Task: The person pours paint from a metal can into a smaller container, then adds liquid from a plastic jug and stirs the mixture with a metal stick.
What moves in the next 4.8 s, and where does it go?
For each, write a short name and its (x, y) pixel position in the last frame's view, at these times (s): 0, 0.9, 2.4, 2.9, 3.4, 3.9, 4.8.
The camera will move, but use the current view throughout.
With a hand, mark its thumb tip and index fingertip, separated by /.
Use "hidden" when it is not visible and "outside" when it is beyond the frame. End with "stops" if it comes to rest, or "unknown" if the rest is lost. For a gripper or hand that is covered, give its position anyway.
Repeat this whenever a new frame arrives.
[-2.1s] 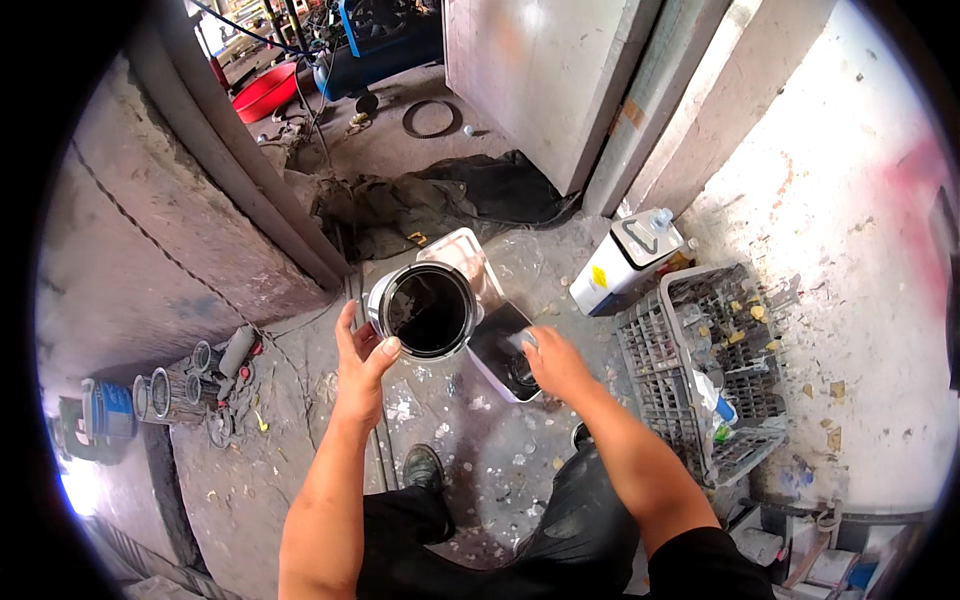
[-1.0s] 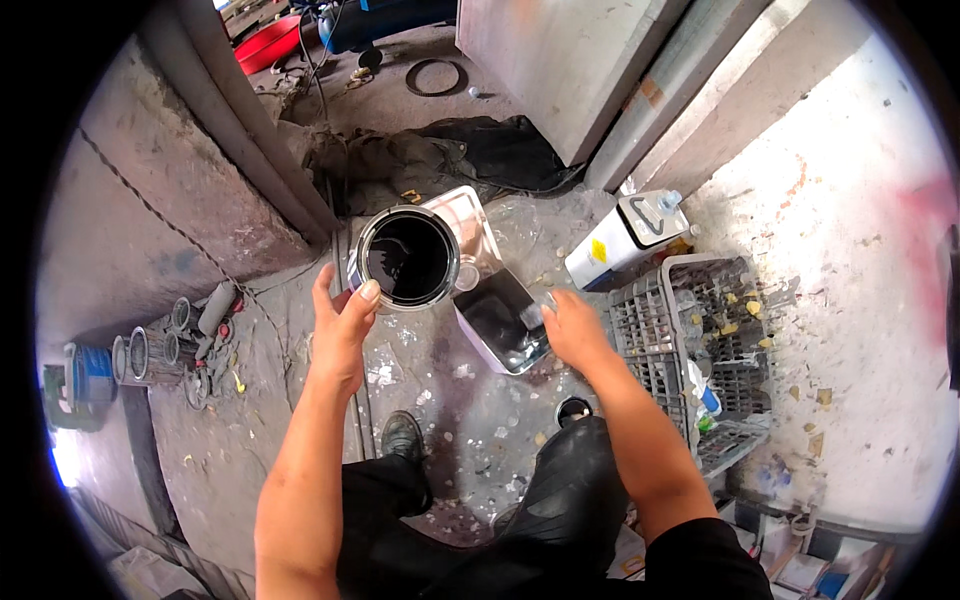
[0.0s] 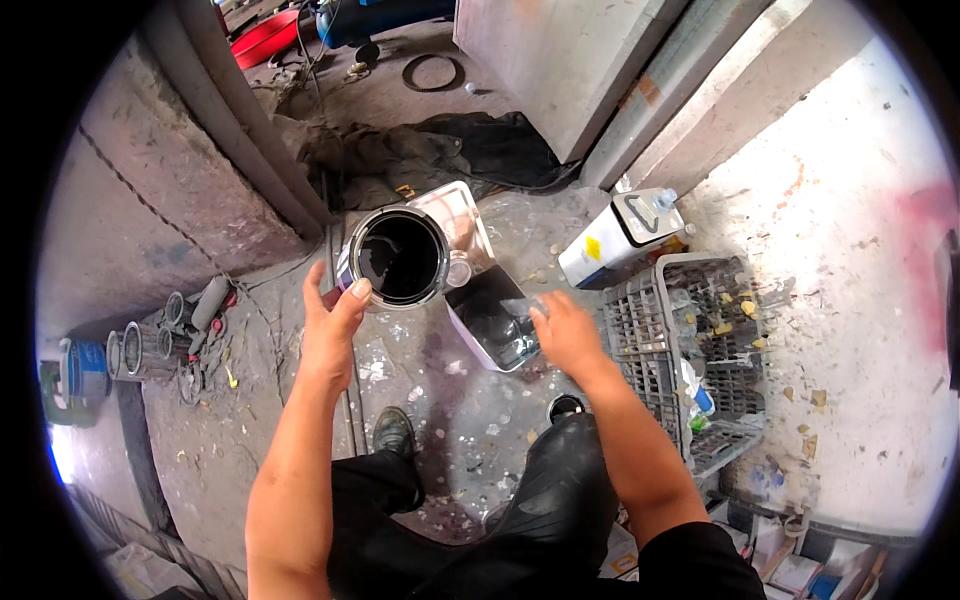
round metal can of black paint: (394, 256) (400, 252) (399, 251) (398, 250) (394, 253) (400, 258) (418, 262)
flat metal stirring stick: (519, 309) (615, 319) (637, 317) (581, 322) (505, 309) (514, 305) (519, 306)
left hand: (361, 284)/(329, 264) (364, 280)/(333, 262) (363, 279)/(332, 261) (362, 279)/(331, 261) (356, 284)/(328, 265) (353, 289)/(330, 264) (391, 311)/(336, 245)
right hand: (534, 313)/(540, 300) (704, 334)/(702, 327) (739, 345)/(734, 339) (643, 325)/(640, 320) (506, 315)/(510, 301) (524, 309)/(533, 297) (521, 312)/(527, 301)

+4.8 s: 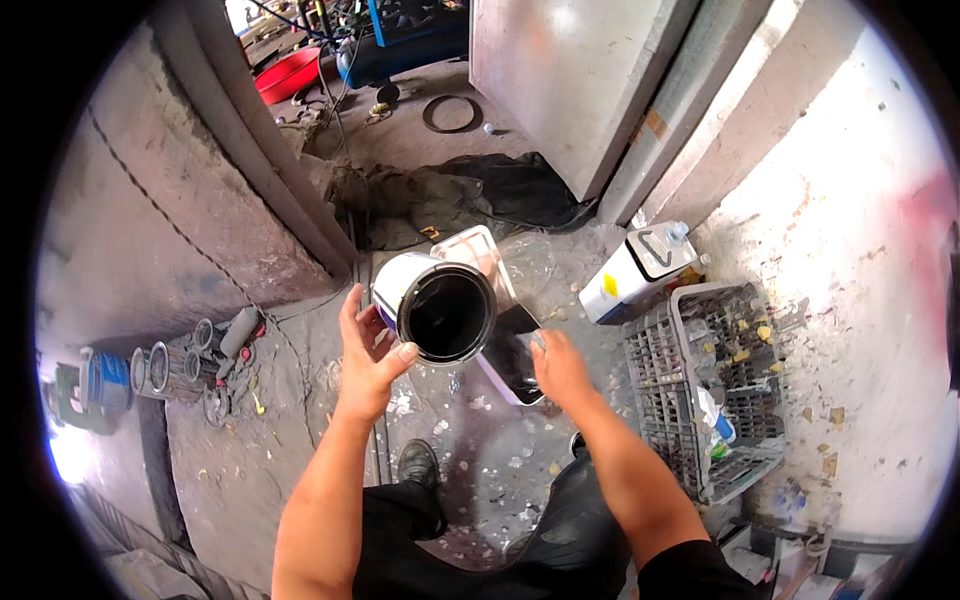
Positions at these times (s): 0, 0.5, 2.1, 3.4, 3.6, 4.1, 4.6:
round metal can of black paint: (432, 306) (465, 300) (489, 304) (485, 300) (487, 299) (480, 295) (464, 289)
left hand: (408, 351)/(356, 290) (462, 364)/(412, 287) (471, 369)/(452, 309) (466, 365)/(447, 302) (467, 362)/(455, 299) (464, 363)/(439, 294) (457, 355)/(420, 281)
right hand: (532, 350)/(537, 339) (536, 350)/(540, 341) (533, 345)/(530, 339) (528, 358)/(526, 346) (523, 356)/(523, 342) (532, 355)/(533, 345) (530, 366)/(530, 360)

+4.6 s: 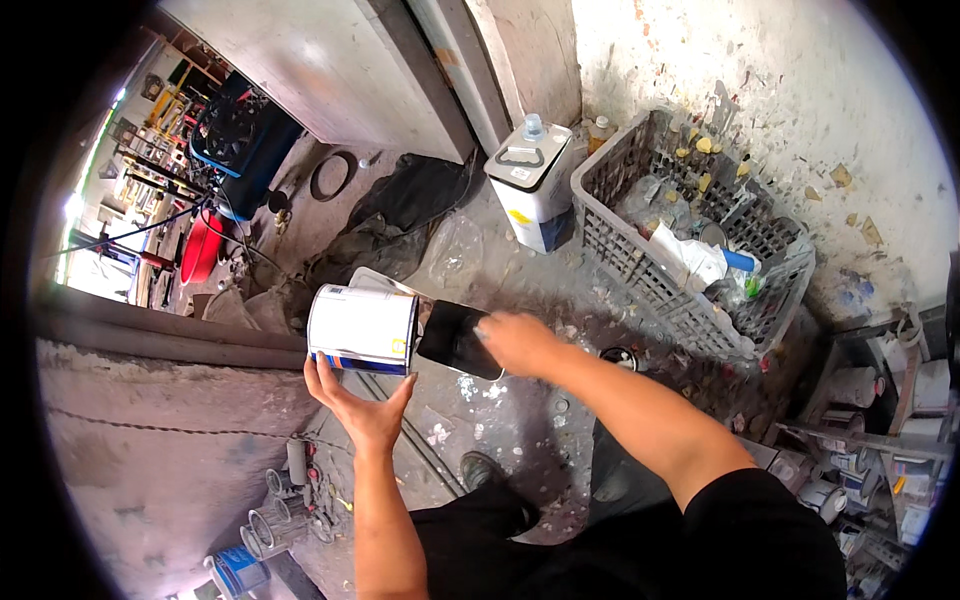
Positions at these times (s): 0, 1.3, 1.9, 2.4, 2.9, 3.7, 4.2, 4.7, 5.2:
round metal can of black paint: (363, 328) (325, 345) (292, 353) (270, 374) (269, 377) (272, 377) stops
flat metal stirring stick: (478, 331) (472, 338) (479, 318) (489, 330) (479, 346) (481, 342) (476, 344) (492, 345) (529, 293)
left hand: (406, 377)/(316, 353) (304, 396)/(321, 362) (273, 406)/(296, 374) (256, 422)/(283, 394) (255, 420)/(282, 401) (257, 418)/(283, 401) stops
right hand: (488, 339)/(488, 332) (475, 339)/(472, 329) (481, 307)/(483, 295) (492, 325)/(493, 311) (480, 340)/(479, 326) (485, 342)/(485, 330) (481, 346)/(480, 336) (494, 341)/(499, 328) (584, 260)/(584, 255)

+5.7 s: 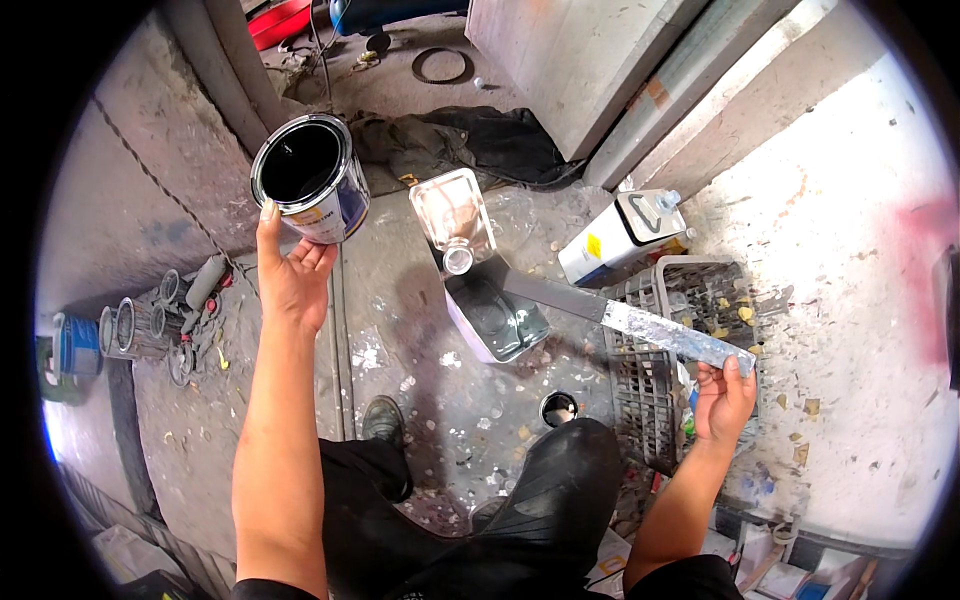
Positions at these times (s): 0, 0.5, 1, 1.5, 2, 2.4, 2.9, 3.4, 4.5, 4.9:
round metal can of black paint: (310, 178) (306, 180) (306, 179) (308, 180) (307, 179) (305, 178) (311, 177) (312, 178) (409, 176) (591, 390)
flat metal stirring stick: (630, 319) (633, 317) (632, 316) (559, 313) (527, 314) (586, 318) (619, 316) (619, 315) (543, 307) (543, 307)
right hand: (733, 358)/(729, 350) (741, 358)/(736, 349) (739, 357)/(736, 349) (609, 317)/(608, 316) (547, 315)/(557, 308) (650, 333)/(649, 328) (719, 354)/(716, 349) (719, 352)/(713, 345) (579, 426)/(586, 405) (533, 588)/(542, 577)

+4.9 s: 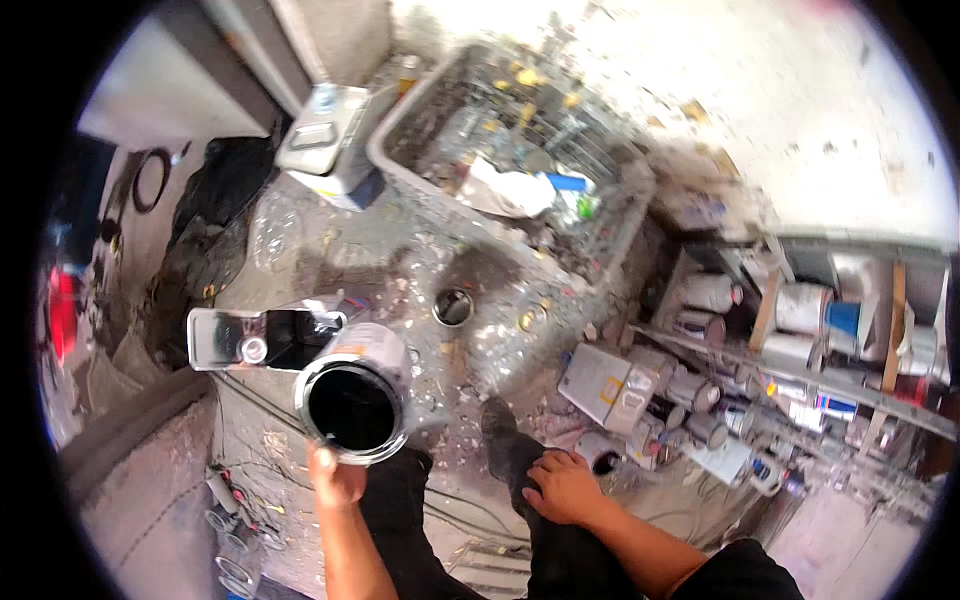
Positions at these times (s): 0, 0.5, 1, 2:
round metal can of black paint: (355, 394) (534, 351) (545, 368) (533, 360)
left hand: (321, 456)/(327, 396) (510, 366)/(478, 344) (532, 382)/(511, 347) (276, 385)/(294, 379)
right hand: (528, 489)/(533, 472) (539, 558)/(549, 555) (560, 549)/(569, 550) (539, 545)/(548, 543)

